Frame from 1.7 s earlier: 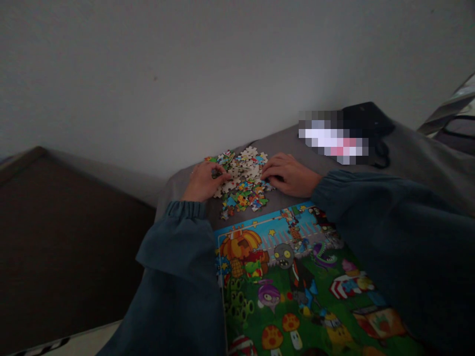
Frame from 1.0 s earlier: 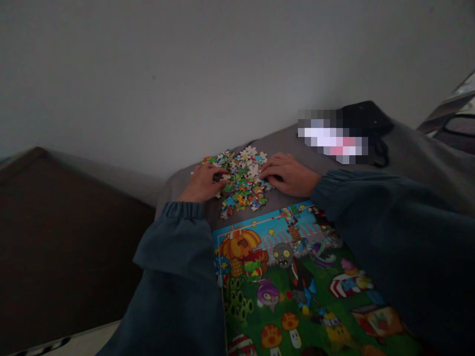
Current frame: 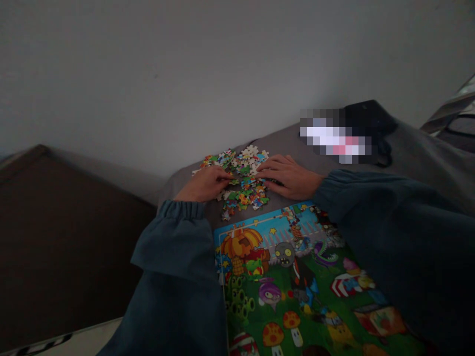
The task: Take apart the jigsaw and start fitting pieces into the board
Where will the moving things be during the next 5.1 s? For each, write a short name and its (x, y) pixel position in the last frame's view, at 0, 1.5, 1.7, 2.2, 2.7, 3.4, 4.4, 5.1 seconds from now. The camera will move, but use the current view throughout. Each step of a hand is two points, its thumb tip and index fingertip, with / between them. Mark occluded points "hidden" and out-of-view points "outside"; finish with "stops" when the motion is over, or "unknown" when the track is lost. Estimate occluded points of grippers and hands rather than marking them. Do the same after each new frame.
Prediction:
left hand: (229, 181)/(237, 181) (223, 187)/(226, 181) (222, 188)/(220, 185) (223, 185)/(222, 180) (224, 185)/(228, 176) (218, 204)/(218, 194) (252, 184)/(255, 176) (260, 180)/(261, 174)
right hand: (265, 183)/(254, 179) (267, 182)/(257, 182) (267, 183)/(257, 183) (267, 183)/(257, 183) (266, 183)/(257, 183) (266, 183)/(257, 184) (268, 173)/(266, 175) (269, 168)/(263, 166)

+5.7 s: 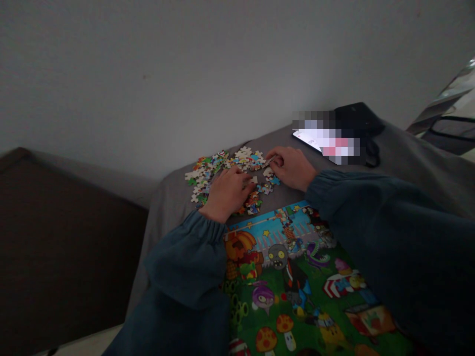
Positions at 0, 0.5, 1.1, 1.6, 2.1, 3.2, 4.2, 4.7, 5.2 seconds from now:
pile of loose jigsaw pieces: (232, 176) (231, 176) (234, 181) (234, 179) (231, 179) (235, 184) (237, 185) (232, 179) (232, 178)
light blue jigsaw piece: hidden hidden (255, 173) (263, 197) stops
left hand: (255, 183)/(251, 182) (256, 186)/(251, 183) (249, 168)/(248, 172) (251, 184)/(246, 181) (250, 183)/(247, 184) (239, 174)/(241, 181) (228, 170)/(232, 170) (265, 188)/(274, 180) (265, 187)/(265, 184)
right hand: (273, 164)/(266, 162) (269, 171)/(269, 172) (259, 174)/(261, 178) (277, 155)/(273, 158) (265, 172)/(265, 152) (271, 163)/(268, 162) (270, 166)/(263, 158) (273, 151)/(264, 153) (271, 150)/(265, 152)

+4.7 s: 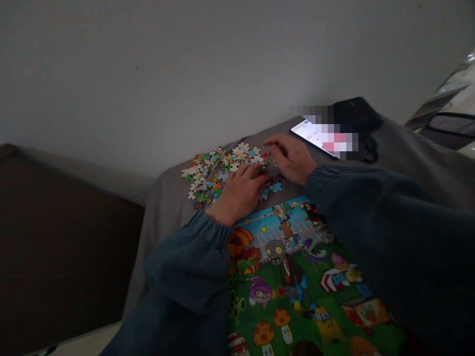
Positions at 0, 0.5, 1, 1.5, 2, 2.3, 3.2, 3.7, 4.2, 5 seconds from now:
pile of loose jigsaw pieces: (229, 176) (229, 174) (238, 183) stops
left hand: (262, 184)/(271, 176) (262, 184)/(262, 180) (250, 165)/(248, 170) (230, 168)/(231, 163) (242, 172)/(239, 168) (243, 176)/(248, 167) (235, 168)/(240, 161) (248, 173)/(250, 170) (250, 175)/(254, 168) (244, 169)/(243, 175)
right hand: (270, 147)/(261, 149) (268, 146)/(263, 148) (285, 142)/(276, 138) (269, 159)/(259, 155) (261, 169)/(256, 168) (262, 174)/(256, 170) (261, 174)/(261, 169) (260, 169)/(258, 166) (264, 169)/(259, 172) (267, 171)/(256, 177)

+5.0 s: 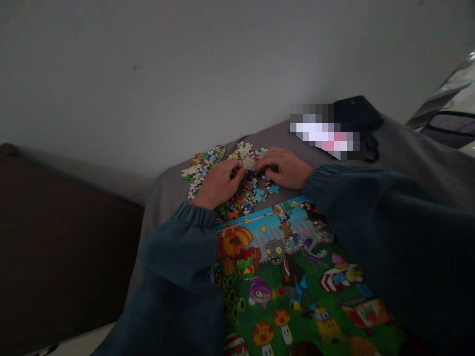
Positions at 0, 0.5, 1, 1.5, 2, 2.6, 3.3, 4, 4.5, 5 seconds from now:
left hand: (244, 169)/(243, 174) (244, 174)/(241, 175) (248, 184)/(244, 181) (239, 186)/(240, 183) (233, 180)/(233, 176) (243, 177)/(243, 180) (230, 164)/(232, 162) (242, 175)/(242, 178) (242, 174)/(245, 166) (239, 178)/(238, 173)
right hand: (267, 170)/(256, 176) (261, 176)/(252, 177) (258, 182)/(250, 180) (257, 188)/(245, 184) (254, 190)/(245, 184) (278, 146)/(267, 137) (268, 159)/(259, 156) (272, 157)/(264, 155) (258, 172)/(256, 170) (261, 170)/(258, 163)

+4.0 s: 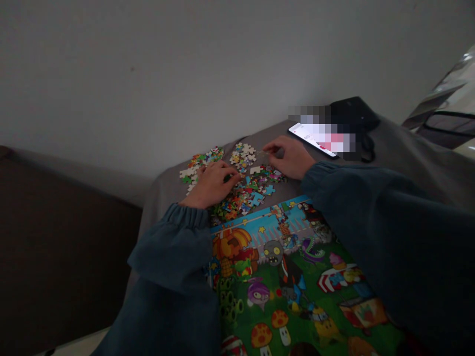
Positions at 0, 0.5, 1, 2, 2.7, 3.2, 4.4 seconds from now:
left hand: (240, 176)/(240, 179) (240, 175)/(243, 167) (237, 179)/(236, 174) (232, 168)/(239, 166) (252, 164)/(249, 158) (236, 152)/(236, 154) (239, 165)/(246, 159)
right hand: (270, 158)/(262, 156) (256, 173)/(254, 171) (259, 171)/(256, 164) (267, 152)/(264, 152) (270, 153)/(263, 154) (257, 160)/(251, 152) (256, 167)/(252, 166)

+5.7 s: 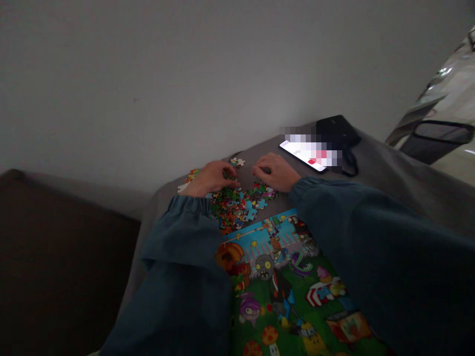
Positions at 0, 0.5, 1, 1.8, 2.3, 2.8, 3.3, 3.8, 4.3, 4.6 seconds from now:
pile of loose jigsaw pieces: (234, 200) (234, 199) (235, 200) (237, 197) (237, 196) (236, 195) (236, 195) (238, 196) (224, 195) (225, 198)
left hand: (237, 183)/(234, 177) (239, 179)/(238, 167) (241, 175)/(245, 171) (237, 172)/(238, 160) (241, 164)/(241, 159) (242, 169)/(240, 166) (235, 166)/(237, 166) (242, 163)/(246, 161) (161, 142)/(165, 132) (186, 187)/(186, 183)
right hand: (253, 169)/(254, 178) (253, 170)/(254, 178) (253, 169)/(255, 178) (256, 174)/(256, 173) (256, 165)/(258, 174) (256, 167)/(256, 174) (256, 167)/(255, 173) (262, 158)/(258, 164) (256, 173)/(250, 170) (258, 173)/(251, 174)

